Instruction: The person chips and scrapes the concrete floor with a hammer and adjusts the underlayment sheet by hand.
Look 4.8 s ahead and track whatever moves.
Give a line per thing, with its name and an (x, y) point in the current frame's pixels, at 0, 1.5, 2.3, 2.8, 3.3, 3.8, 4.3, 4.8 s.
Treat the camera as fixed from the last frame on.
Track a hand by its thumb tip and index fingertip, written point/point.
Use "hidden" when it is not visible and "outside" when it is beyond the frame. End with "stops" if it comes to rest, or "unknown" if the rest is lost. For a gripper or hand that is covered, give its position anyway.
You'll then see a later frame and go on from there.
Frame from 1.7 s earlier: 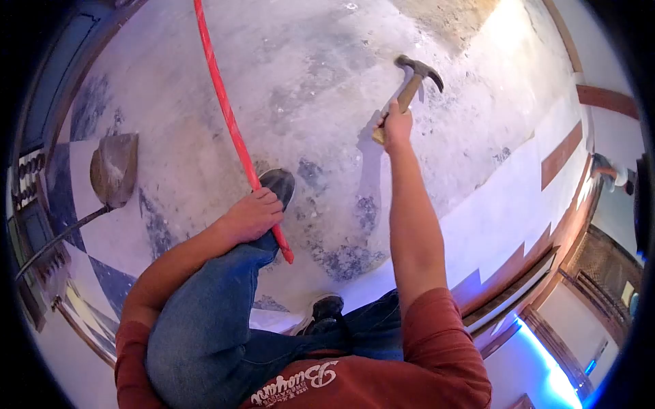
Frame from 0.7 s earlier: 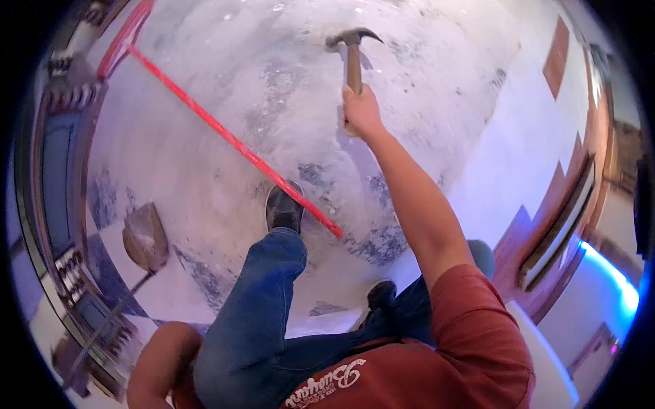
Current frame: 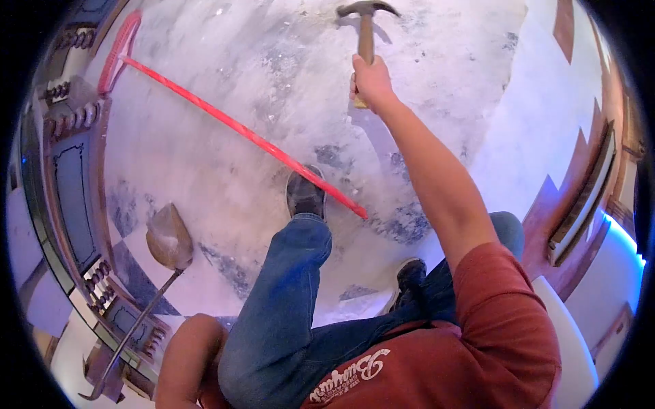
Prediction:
claw hammer with wooden handle: (365, 44) (414, 79) (416, 74) (399, 77) (405, 73) (399, 92) (404, 89) (400, 86)
red long-handled broom: (223, 119) (221, 125) (219, 126) (216, 127) (219, 128) stops
left hand: outside (322, 209)/(330, 198) stops
right hand: (351, 58)/(357, 67) (409, 79)/(412, 87) (400, 79)/(403, 90) (390, 76)/(394, 87) (390, 78)/(392, 86) (393, 97)/(397, 107) (388, 93)/(391, 102) (391, 88)/(392, 100)

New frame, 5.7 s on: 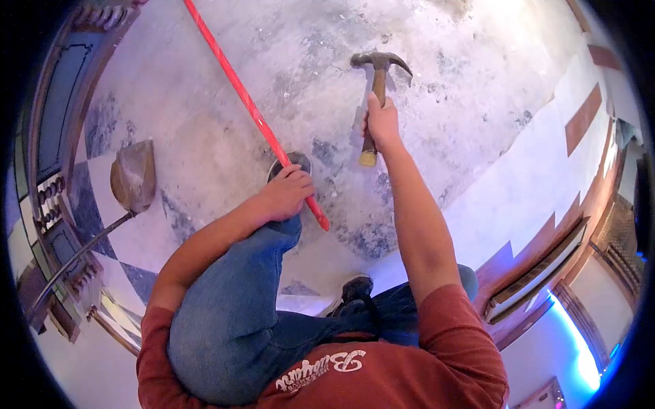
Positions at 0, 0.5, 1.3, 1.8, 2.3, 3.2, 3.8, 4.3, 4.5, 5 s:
claw hammer with wooden handle: (378, 94) (362, 126) (413, 120) (435, 114) (422, 137) (434, 134) (378, 171) (375, 171) (383, 177) (340, 178)
red long-handled broom: (241, 90) (236, 81) (242, 89) (242, 90) (239, 85) (244, 92) (251, 105) (254, 113) (257, 118) (245, 96)
right hand: (371, 93)/(372, 104) (356, 124)/(356, 135) (406, 118)/(406, 126) (422, 112)/(421, 119) (411, 138)/(413, 145) (416, 135)/(416, 142) (369, 179)/(374, 184) (365, 183)/(371, 187) (366, 182)/(372, 188) (337, 182)/(346, 184)

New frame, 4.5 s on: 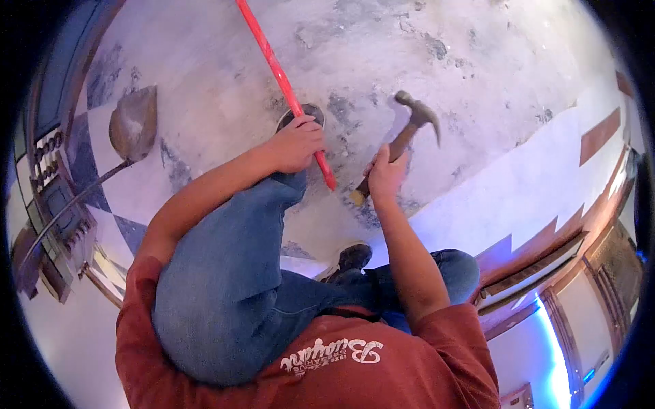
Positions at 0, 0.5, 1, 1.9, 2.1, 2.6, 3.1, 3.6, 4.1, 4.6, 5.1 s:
claw hammer with wooden handle: (401, 141) (354, 137) (454, 154) (445, 136) (459, 144) (462, 139) (466, 143) (456, 150) (460, 151) (461, 155) (471, 159)
red long-handled broom: (273, 63) (264, 39) (268, 37) (278, 33) (282, 32) (285, 24) (281, 20) (280, 20) (282, 21) (282, 22) (285, 25)
left hand: (308, 154)/(323, 149) (309, 157)/(323, 149) (312, 155)/(325, 147) (325, 150)/(334, 140) (329, 149)/(338, 139) (334, 147)/(346, 137) (328, 138)/(347, 135) stops
right hand: (383, 144)/(388, 151) (352, 140)/(360, 144) (431, 151)/(432, 155) (437, 131)/(435, 139) (445, 135)/(440, 142) (462, 137)/(458, 141) (458, 134)/(452, 141) (451, 142)/(442, 147) (455, 144)/(448, 150) (459, 145)/(451, 150) (467, 150)/(459, 154)

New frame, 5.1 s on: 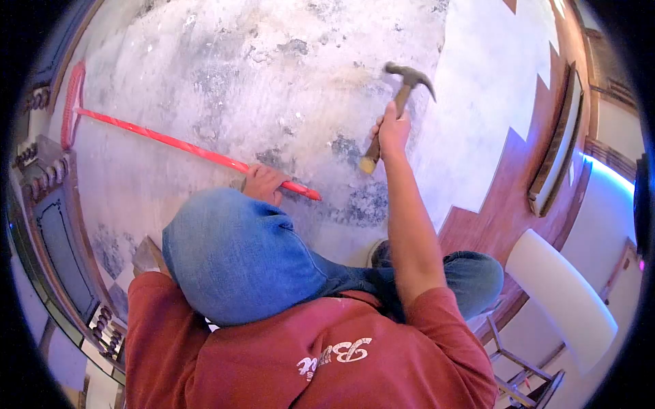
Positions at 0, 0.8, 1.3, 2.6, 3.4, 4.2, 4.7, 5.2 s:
claw hammer with wooden handle: (397, 106) (384, 103) (382, 99) (374, 122) (362, 115) (402, 114) (352, 140) (316, 149)
red long-handled broom: (179, 144) (178, 142) (177, 141) (176, 142) (175, 142) (176, 142) (184, 137) (194, 140)
right hand: (386, 103)/(385, 112) (371, 101)/(373, 108) (372, 97)/(376, 106) (364, 121)/(369, 129) (350, 116)/(356, 123) (382, 110)/(383, 120) (343, 142)/(355, 145) (313, 165)/(324, 151)

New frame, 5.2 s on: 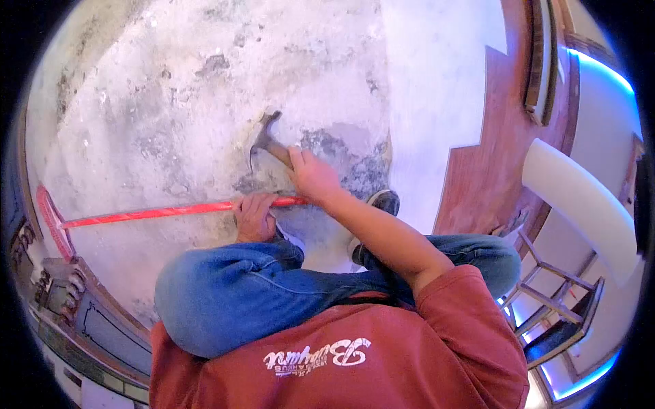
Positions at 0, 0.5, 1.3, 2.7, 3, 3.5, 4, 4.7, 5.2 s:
red long-handled broom: (169, 212) (169, 215) (170, 217) (165, 219) (160, 220) (158, 219) (156, 219) (153, 215) (150, 217)
white underlayment sheet: (435, 87) (439, 85) (467, 81) (468, 34) (459, 27) (468, 39) (463, 42) (464, 31) outside
right hand: (290, 177)/(295, 156) (395, 176)/(399, 170) (462, 179)/(461, 174) (467, 93)/(468, 94) (463, 91)/(465, 97) (469, 101)/(470, 99) (440, 94)/(437, 82) (443, 91)/(446, 80) (443, 84)/(448, 69)

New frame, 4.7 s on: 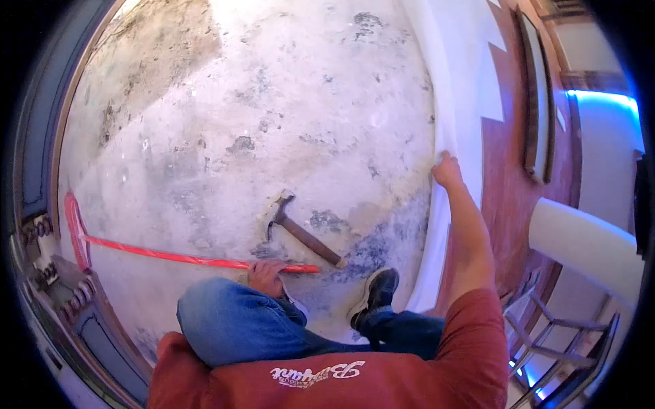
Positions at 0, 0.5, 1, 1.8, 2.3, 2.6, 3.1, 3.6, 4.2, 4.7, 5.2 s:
claw hammer with wooden handle: (301, 234) (301, 234) (301, 234) (295, 232) (261, 226) (263, 156) (377, 122) (211, 90) (267, 102) (249, 106) (235, 150)
red long-handled broom: (179, 258) (176, 259) (148, 328) (170, 186) (170, 186) (178, 171) (189, 213) (189, 220) (195, 226) (192, 227) (181, 228)
white underlayment sheet: (457, 107) (459, 70) (471, 64) (453, 36) (450, 32) (440, 30) stops
left hand: (277, 277)/(283, 265) (277, 276)/(281, 264) (210, 355)/(203, 353) (291, 223)/(277, 229) (262, 215)/(253, 221) (240, 136)/(243, 137) (286, 155)/(284, 148) (322, 211)/(318, 210) stops
right hand: (439, 170)/(442, 159) (439, 163)/(445, 148) (441, 160)/(442, 148) (432, 159)/(436, 158) (434, 157)/(438, 158) (327, 172)/(320, 158) (392, 142)/(389, 119) (228, 99)/(218, 86) (265, 141)/(273, 139) (253, 128)/(261, 128) (236, 156)/(245, 160)

